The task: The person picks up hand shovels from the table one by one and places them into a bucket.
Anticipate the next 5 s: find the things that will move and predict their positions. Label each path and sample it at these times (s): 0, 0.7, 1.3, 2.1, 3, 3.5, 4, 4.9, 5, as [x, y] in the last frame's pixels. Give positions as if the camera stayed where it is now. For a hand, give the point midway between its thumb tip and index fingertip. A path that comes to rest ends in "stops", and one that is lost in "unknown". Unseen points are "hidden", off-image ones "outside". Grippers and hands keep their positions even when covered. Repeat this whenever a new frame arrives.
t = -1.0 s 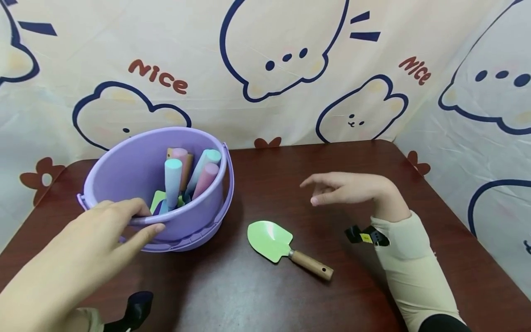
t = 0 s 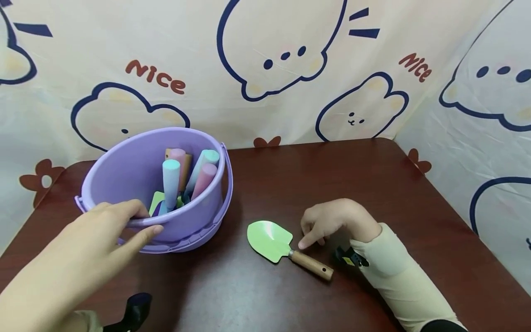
light green hand shovel with wooden handle: [283, 248] [283, 248] [275, 241] [262, 237] [262, 237] [268, 229] [273, 218] [288, 190] [289, 189]
right hand: [302, 245] [304, 268] [296, 257] [285, 244] [281, 239] [284, 233] [288, 222] [302, 199] [303, 197]

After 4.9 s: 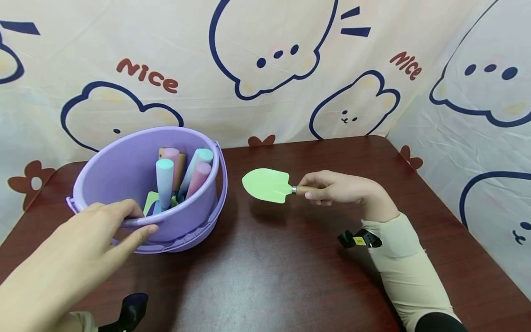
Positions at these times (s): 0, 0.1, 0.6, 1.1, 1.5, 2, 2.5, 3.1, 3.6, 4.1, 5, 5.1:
light green hand shovel with wooden handle: [283, 188] [284, 187] [284, 176] [276, 162] [265, 148] [242, 136] [206, 135] [172, 137] [149, 154] [139, 167] [135, 187] [136, 189]
right hand: [296, 197] [297, 195] [297, 186] [293, 172] [283, 157] [264, 143] [232, 137] [197, 137] [176, 148] [157, 157] [138, 172] [133, 170]

